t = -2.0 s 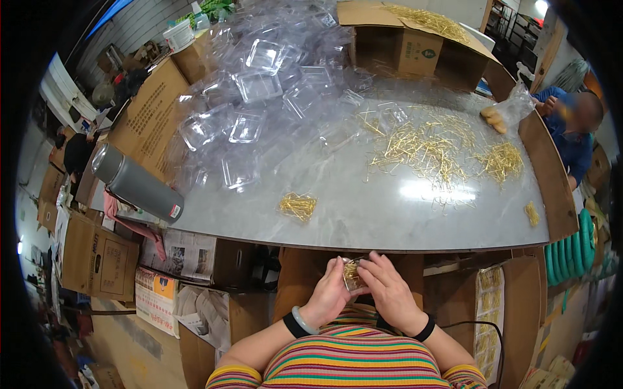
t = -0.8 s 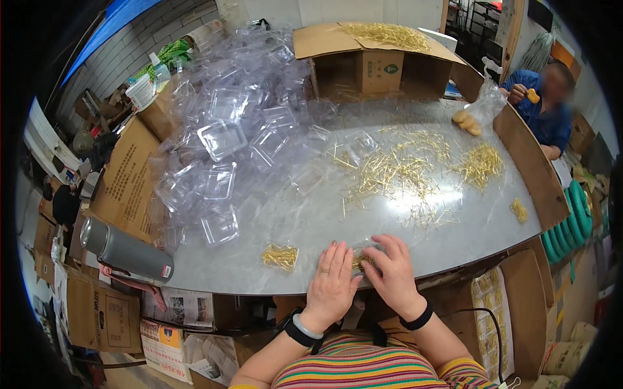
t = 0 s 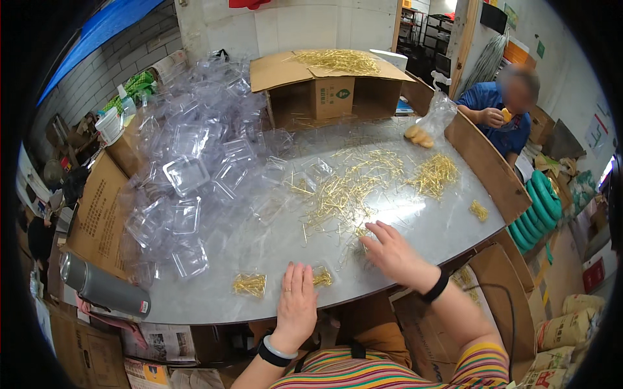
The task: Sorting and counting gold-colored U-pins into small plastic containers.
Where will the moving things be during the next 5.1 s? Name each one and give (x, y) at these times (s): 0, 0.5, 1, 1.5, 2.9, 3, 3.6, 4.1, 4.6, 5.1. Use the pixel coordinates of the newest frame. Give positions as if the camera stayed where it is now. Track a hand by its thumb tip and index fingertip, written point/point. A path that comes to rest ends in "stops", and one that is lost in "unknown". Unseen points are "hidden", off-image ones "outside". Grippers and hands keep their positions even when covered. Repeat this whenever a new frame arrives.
clear plastic container of gold pins: (319, 277) (299, 263) (295, 257) stops
left hand: (313, 295)/(308, 269) (315, 297)/(321, 273) (342, 291)/(338, 267) (340, 292)/(330, 261) (332, 283)/(334, 262) (333, 282)/(334, 262) (332, 284)/(340, 267) (319, 281)/(328, 273) (341, 289)/(338, 269) (343, 288)/(339, 259)
right hand: (369, 256)/(363, 236) (370, 216)/(360, 205) (360, 270)/(358, 243) (345, 264)/(348, 239) (350, 263)/(353, 244) (358, 257)/(364, 238) (353, 271)/(354, 246) (338, 283)/(340, 260) (352, 278)/(348, 259) (354, 281)/(346, 266)

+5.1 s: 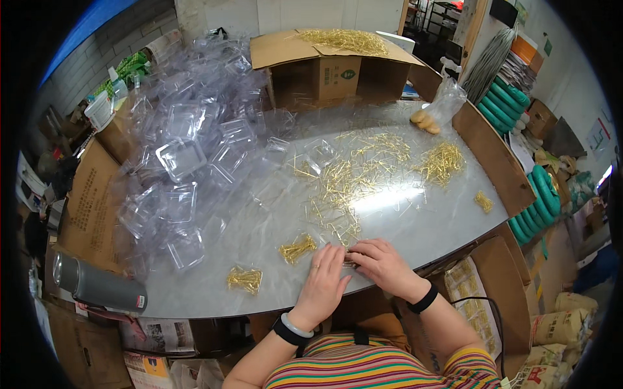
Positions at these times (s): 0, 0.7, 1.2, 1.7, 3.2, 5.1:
bunch of gold U-pins: (349, 259) (343, 254) (346, 254) (348, 253) (342, 254) (335, 268)
left hand: (346, 278)/(343, 248) (348, 275)/(344, 255) (349, 273)/(342, 252) (348, 271)/(339, 246) (342, 271)/(334, 244) (331, 288)/(324, 251)
right hand: (359, 271)/(350, 256) (345, 250)/(336, 239) (356, 216)/(345, 207) (352, 237)/(337, 232) (355, 269)/(349, 254) (346, 277)/(342, 256)

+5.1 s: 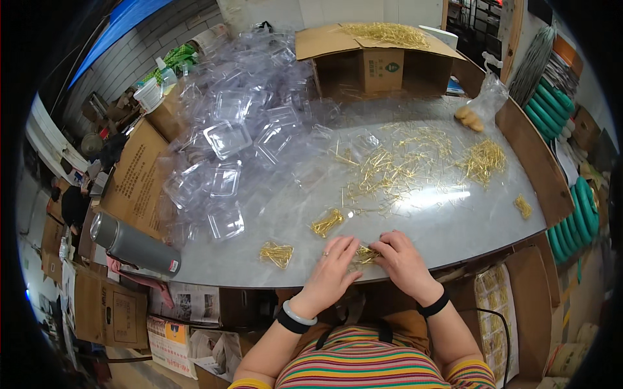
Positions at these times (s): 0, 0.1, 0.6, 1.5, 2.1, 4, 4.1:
bunch of gold U-pins: (365, 255) (365, 252) (364, 251) (368, 250) (352, 257) hidden hidden
right hand: (376, 265)/(373, 244) (374, 267)/(373, 243) (376, 268)/(370, 248) (372, 270)/(370, 235) (368, 264)/(360, 245) stops

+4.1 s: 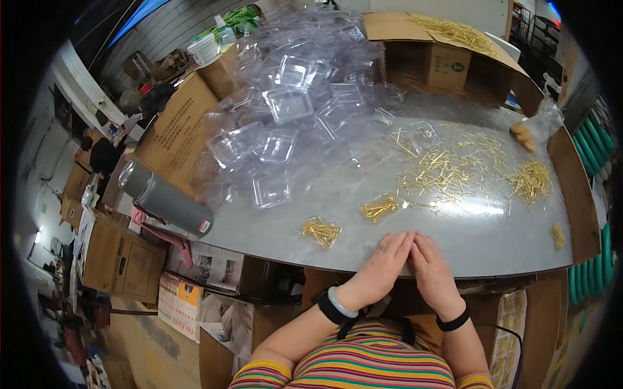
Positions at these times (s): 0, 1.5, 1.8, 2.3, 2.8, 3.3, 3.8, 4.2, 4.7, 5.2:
small clear plastic container: hidden hidden hidden (350, 172) (346, 184) (391, 234) (398, 253) (393, 261) (403, 267) (410, 267)
left hand: (396, 261)/(410, 233) (392, 257)/(403, 224) (368, 261)/(371, 227) (351, 166)/(349, 174) (339, 170)/(342, 180) (378, 244)/(380, 243) (359, 240)/(375, 227) (367, 258)/(378, 241) (381, 261)/(392, 247) (385, 264)/(395, 252)
right hand: (414, 260)/(411, 240) (409, 261)/(405, 247) (422, 250)/(416, 241) (413, 253)/(416, 238) (418, 251)/(420, 237) (410, 227)/(418, 220) (434, 226)/(437, 224) (409, 235)/(410, 217) (419, 246)/(420, 242) (435, 253)/(432, 254)

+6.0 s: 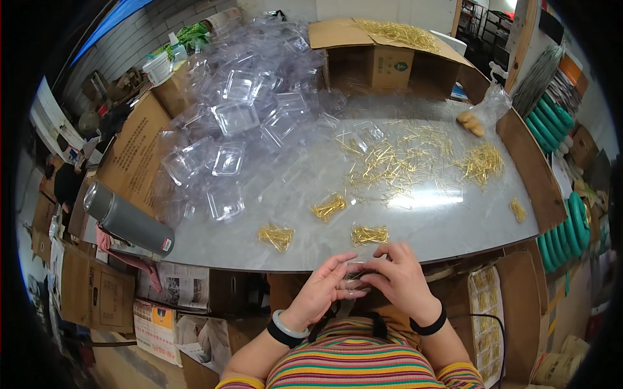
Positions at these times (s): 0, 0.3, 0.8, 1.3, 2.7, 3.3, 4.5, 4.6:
small clear plastic container: (356, 278) (357, 293) (344, 287) (352, 260) (345, 242) (340, 235) (313, 227) (313, 227)
bunch of gold U-pins: (370, 234) (365, 236) (347, 286) (352, 262) (347, 244) (339, 237) (313, 227) (313, 227)
left hand: (342, 264)/(357, 255) (341, 280)/(358, 281) (334, 275)/(353, 273) (346, 248)/(343, 234) (354, 265)/(333, 231) (340, 258)/(315, 226) (367, 259)/(363, 232) (366, 258)/(359, 228)
right hand: (371, 274)/(369, 259) (382, 244)/(373, 228) (369, 298)/(358, 283) (364, 266)/(362, 256) (412, 205)/(397, 188) (384, 236)/(385, 207) (364, 200)/(359, 191) (363, 212)/(359, 203)

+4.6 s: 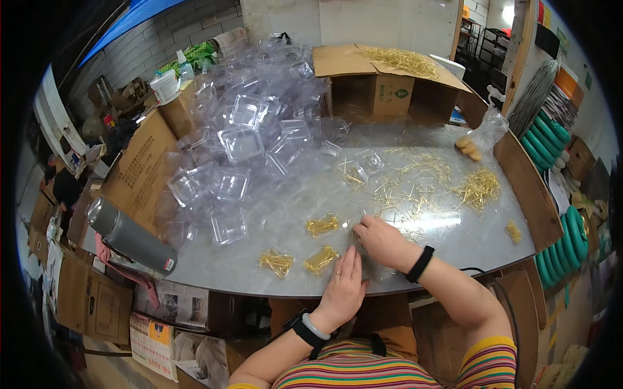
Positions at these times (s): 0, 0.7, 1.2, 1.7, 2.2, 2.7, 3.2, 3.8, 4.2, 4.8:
left hand: (365, 282)/(358, 254) (368, 277)/(365, 253) stops
right hand: (363, 239)/(358, 230) (410, 229)/(402, 214) (397, 261)/(388, 244) (394, 251)/(397, 244) (398, 272)/(400, 254) (388, 262)/(381, 251) (387, 264)/(387, 249) (382, 274)/(387, 253) (389, 268)/(395, 245) (381, 280)/(379, 259)

